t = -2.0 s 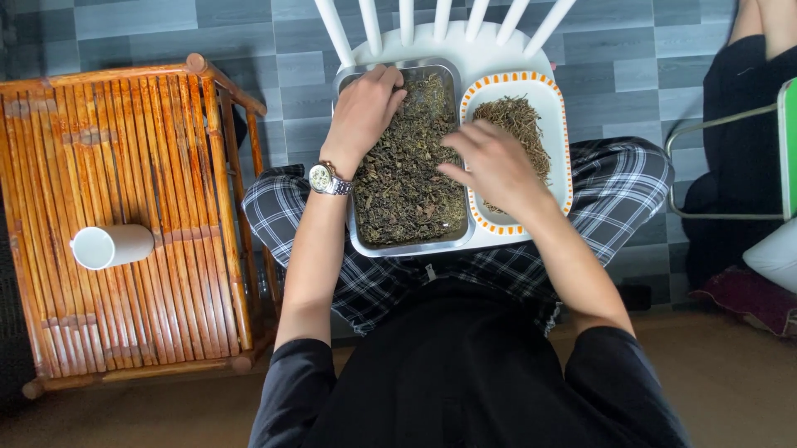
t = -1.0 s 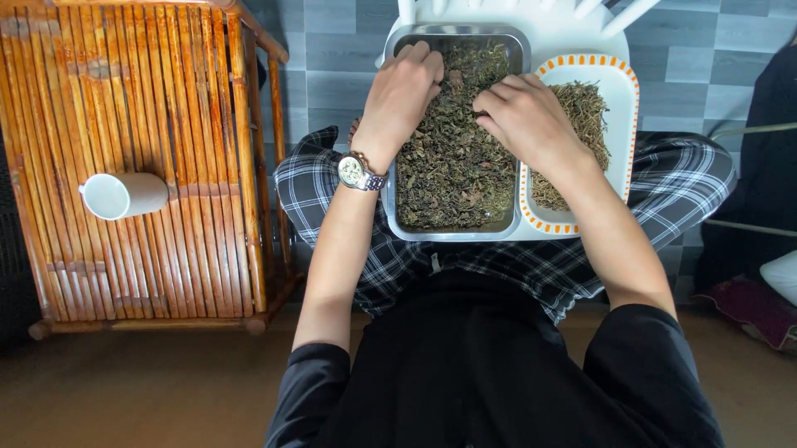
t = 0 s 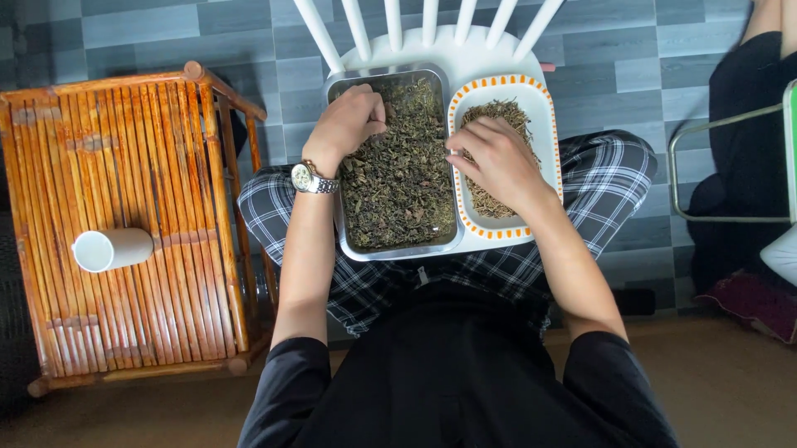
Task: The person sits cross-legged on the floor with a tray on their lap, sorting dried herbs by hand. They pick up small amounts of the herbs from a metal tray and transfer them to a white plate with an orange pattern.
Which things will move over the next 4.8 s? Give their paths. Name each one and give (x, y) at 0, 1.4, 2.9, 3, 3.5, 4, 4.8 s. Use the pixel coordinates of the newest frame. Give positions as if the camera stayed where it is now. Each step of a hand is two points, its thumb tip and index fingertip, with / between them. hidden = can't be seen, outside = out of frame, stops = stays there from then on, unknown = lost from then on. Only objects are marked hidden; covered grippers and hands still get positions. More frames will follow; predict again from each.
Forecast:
left hand: (382, 127)/(376, 125) (385, 111)/(379, 101) (375, 93)/(374, 90) stops
right hand: (450, 158)/(450, 149) (435, 144)/(442, 155) (351, 178)/(345, 137) (361, 175)/(354, 139) (405, 157)/(399, 139) (363, 155)/(365, 124) (407, 187)/(397, 131)

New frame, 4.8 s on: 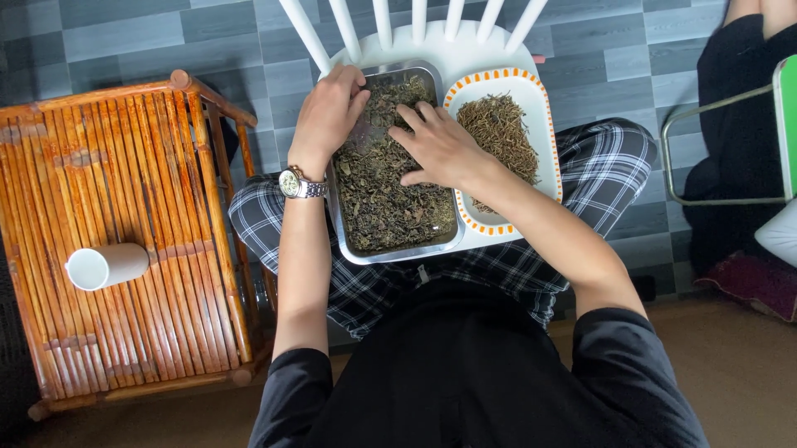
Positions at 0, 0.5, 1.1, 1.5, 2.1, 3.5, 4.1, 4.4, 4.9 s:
left hand: (366, 94)/(361, 86) (368, 98)/(361, 89) (365, 96)/(358, 89) (365, 95)/(358, 88) (365, 98)/(358, 91) (365, 99)/(357, 90) (367, 99)/(358, 94) (390, 148)/(377, 127) (376, 149)/(376, 135)
right hand: (403, 186)/(391, 130) (398, 157)/(382, 138) (389, 170)/(377, 135) (403, 132)/(396, 123) (397, 124)/(396, 118) (400, 150)/(401, 147) (401, 156)/(401, 144) (400, 155)/(402, 149) (392, 182)/(401, 152)

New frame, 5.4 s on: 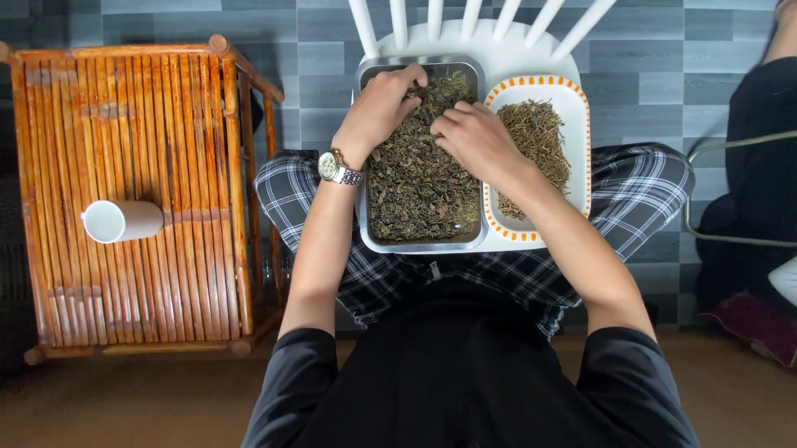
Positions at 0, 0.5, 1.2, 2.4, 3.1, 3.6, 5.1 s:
left hand: (418, 103)/(423, 86) (409, 92)/(417, 85) (409, 80)/(411, 77) (412, 87)/(413, 77) (408, 84)/(406, 79) (407, 84)/(407, 77) (432, 154)/(430, 162)
right hand: (438, 146)/(435, 135) (430, 127)/(440, 110) (418, 135)/(409, 128) (408, 188)/(396, 166) (430, 144)/(418, 125) (409, 156)/(406, 145) (438, 156)/(442, 160)

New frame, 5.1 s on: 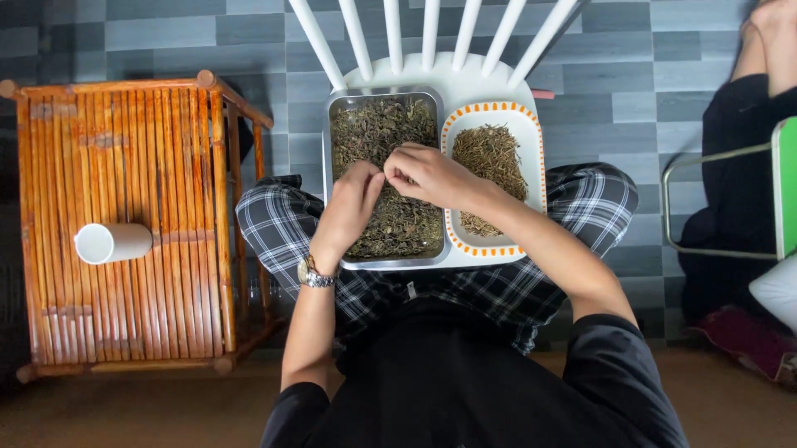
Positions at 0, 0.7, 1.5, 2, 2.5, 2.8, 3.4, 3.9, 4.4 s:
small dried herb sprig: (385, 177) (403, 210) (407, 211) hidden hidden hidden hidden hidden hidden
left hand: (383, 175)/(385, 183) (404, 212)/(408, 221) (406, 217)/(407, 222) (353, 182)/(349, 177) (360, 177)/(350, 176) (349, 172)/(347, 175) (350, 180)/(353, 176) (350, 177)/(353, 176) (347, 191)/(351, 190)
right hand: (391, 177)/(394, 181) (408, 210)/(414, 209) (413, 208)/(409, 209) (474, 170)/(461, 157) (461, 161)/(454, 151) (461, 164)/(454, 155) (457, 169)/(452, 158) (456, 177)/(451, 168) (469, 207)/(464, 200)

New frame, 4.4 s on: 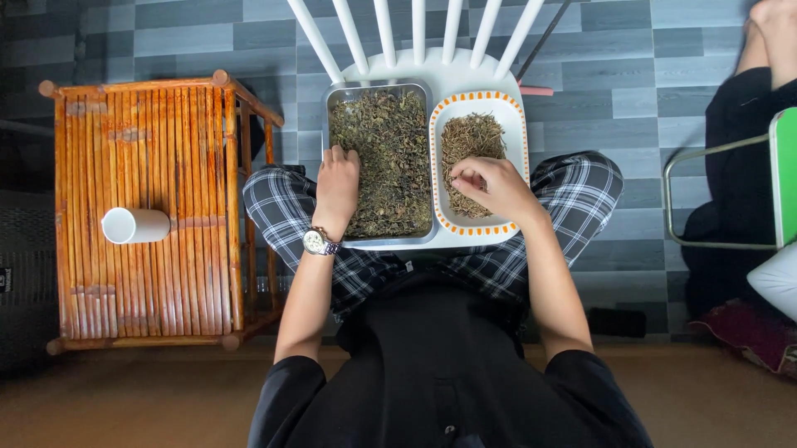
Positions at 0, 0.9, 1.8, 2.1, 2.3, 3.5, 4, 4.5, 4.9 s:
thin dried herb stem: hidden (437, 192) (430, 195) (427, 196) (426, 198) (424, 204) (410, 199) stops
left hand: (346, 173)/(349, 171) (376, 174)/(370, 170) (387, 165)/(381, 160) (388, 166)/(388, 154) (394, 165)/(393, 157) (381, 176)/(377, 177) (375, 183)/(376, 179) (405, 201)/(403, 198) (407, 201)/(407, 198)
right hand: (454, 183)/(450, 176) (436, 195)/(434, 191) (429, 200)/(427, 195) (425, 198)/(423, 194) (423, 199)/(422, 195) (421, 206)/(420, 203) (408, 198)/(407, 196) stops

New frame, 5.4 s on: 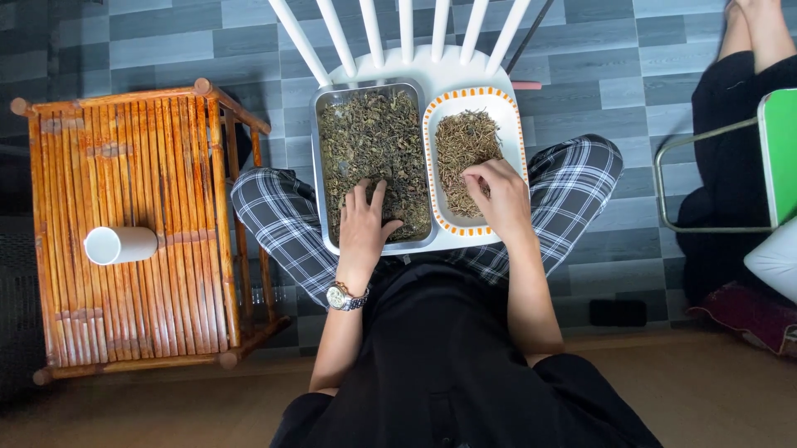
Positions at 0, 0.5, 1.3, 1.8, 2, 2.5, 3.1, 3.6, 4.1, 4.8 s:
left hand: (400, 223)/(382, 184) (380, 204)/(380, 193) (377, 196)/(376, 188) (377, 195)/(368, 189) (377, 193)/(368, 188) (365, 191)/(356, 187) (385, 197)/(373, 174) (382, 196)/(363, 174) stops
right hand: (468, 177)/(464, 178) (411, 199)/(411, 199) (388, 196)/(392, 190) (396, 207)/(391, 167) (402, 207)/(387, 169) (401, 175)/(389, 156) (380, 167)/(377, 163) (383, 167)/(393, 163) (380, 167)/(385, 161) (383, 169)/(383, 159)

